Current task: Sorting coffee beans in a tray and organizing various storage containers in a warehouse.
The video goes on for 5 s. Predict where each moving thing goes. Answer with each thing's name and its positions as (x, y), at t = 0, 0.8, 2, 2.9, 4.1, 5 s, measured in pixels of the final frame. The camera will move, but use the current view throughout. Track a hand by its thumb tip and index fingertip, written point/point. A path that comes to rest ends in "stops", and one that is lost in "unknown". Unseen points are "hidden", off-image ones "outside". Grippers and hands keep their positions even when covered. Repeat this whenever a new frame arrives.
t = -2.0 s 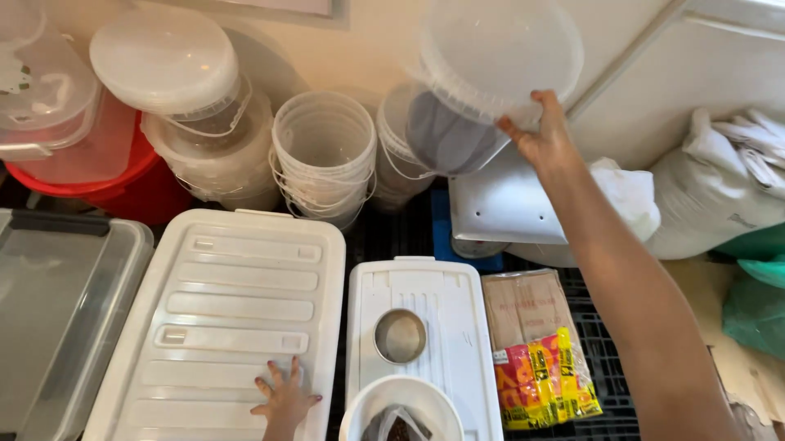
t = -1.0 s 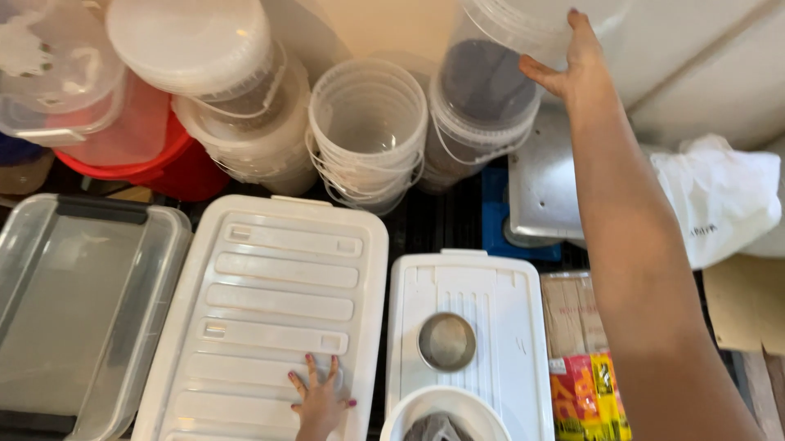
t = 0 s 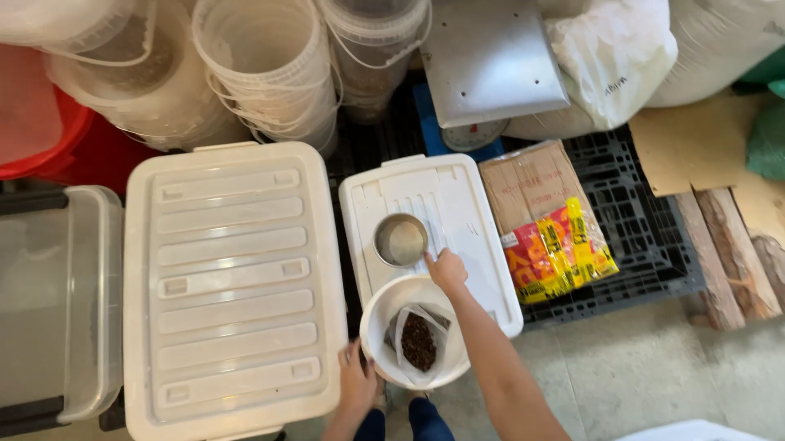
round metal sieve cup: (401, 240) outside outside outside outside hidden
left hand: (370, 356)/(359, 336) outside/(258, 440) outside outside outside outside
right hand: (426, 251)/(440, 258) outside outside outside outside outside

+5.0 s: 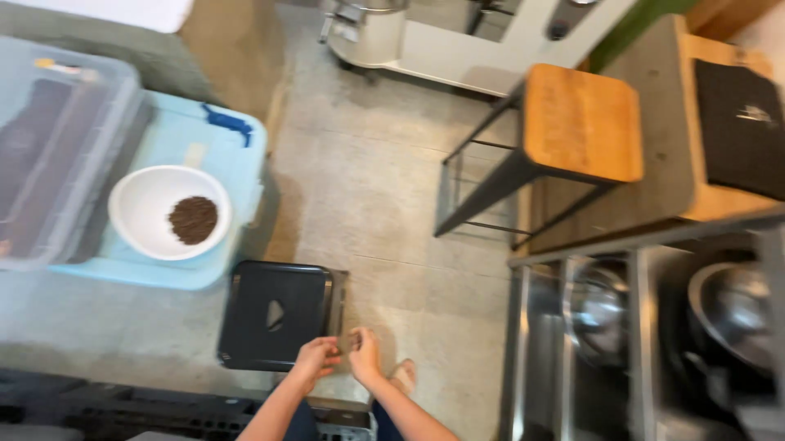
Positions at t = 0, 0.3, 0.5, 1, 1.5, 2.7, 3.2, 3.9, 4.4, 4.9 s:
black metal stool: (277, 316) (277, 315) (277, 313) (300, 307) (421, 302) (502, 301) hidden hidden hidden hidden
wide white plastic bowl: (169, 212) (169, 212) (169, 212) (169, 212) (169, 212) (169, 212) (169, 212) (169, 212) (88, 288) outside
left hand: (330, 347)/(337, 339) (223, 356)/(232, 352) (178, 353)/(190, 354) (224, 344)/(233, 343) (317, 343)/(316, 334) (435, 349)/(428, 320) (220, 359)/(200, 345) (101, 418)/(114, 404) outside outside
right hand: (358, 340)/(351, 333) (271, 327)/(283, 316) (262, 321)/(287, 309) (275, 324)/(306, 308) (387, 308)/(419, 298) (420, 292)/(405, 302) (209, 329)/(178, 363) (198, 267)/(220, 284) unknown

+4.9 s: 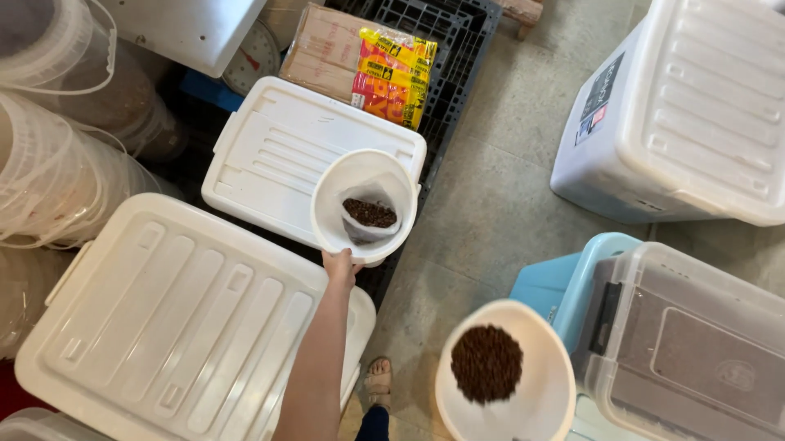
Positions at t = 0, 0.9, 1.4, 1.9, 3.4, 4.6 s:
deep white plastic bowl: (364, 207) (212, 366) (205, 371) stops
clear plastic bag of coffee beans: (369, 213) (224, 363) (216, 371) stops
wide white plastic bowl: (505, 372) (431, 252) (476, 205) (513, 198) (435, 144) (413, 240)
small white ribbed storage box lid: (314, 163) (314, 163) (314, 163) (321, 167) (309, 126) (295, 170)
left hand: (347, 247)/(324, 249) (244, 413)/(219, 420) (388, 275)/(392, 284) (370, 251)/(369, 269) (295, 219)/(301, 237) (375, 304)/(344, 274)
right hand: (518, 416)/(533, 398) (456, 309)/(471, 273) (501, 248)/(516, 222) (533, 235)/(557, 210) (452, 180)/(478, 162) (474, 223)/(463, 191)

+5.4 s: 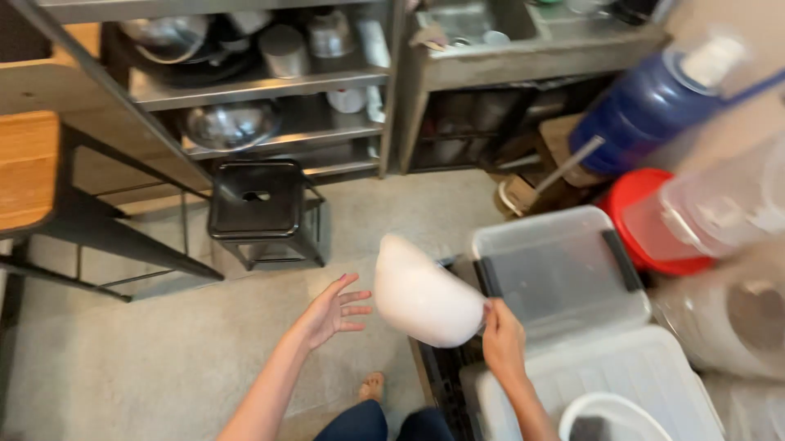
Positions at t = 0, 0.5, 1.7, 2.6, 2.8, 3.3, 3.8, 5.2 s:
clear plastic bag of coffee beans: (594, 430) (594, 430) (594, 430) (594, 430) (594, 430) (594, 430) (594, 430) outside
wide white plastic bowl: (426, 295) (353, 112) (348, 77) (347, 49) (347, 49) hidden hidden hidden
left hand: (350, 278)/(360, 277) (294, 170)/(295, 167) (297, 68)/(289, 61) (343, 108)/(352, 106) (372, 179)/(383, 177) (456, 294)/(473, 296) (572, 413)/(592, 401) outside
right hand: (490, 307)/(487, 315) (392, 128)/(392, 132) (372, 69)/(377, 71) (365, 126)/(361, 125) (397, 181)/(392, 178) (447, 359)/(446, 350) outside (630, 440)/(637, 437)

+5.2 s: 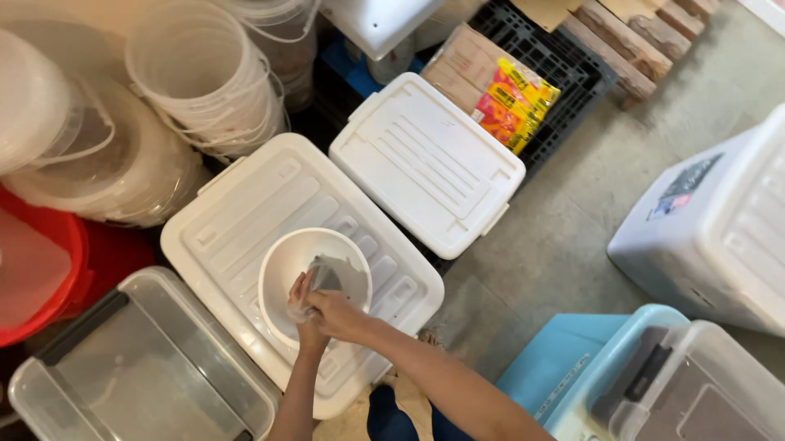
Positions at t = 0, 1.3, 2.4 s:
clear plastic bag of coffee beans: (321, 284) outside outside
left hand: (327, 314)/(315, 275) outside (544, 353)/(542, 349)
right hand: (309, 314)/(302, 310) outside outside

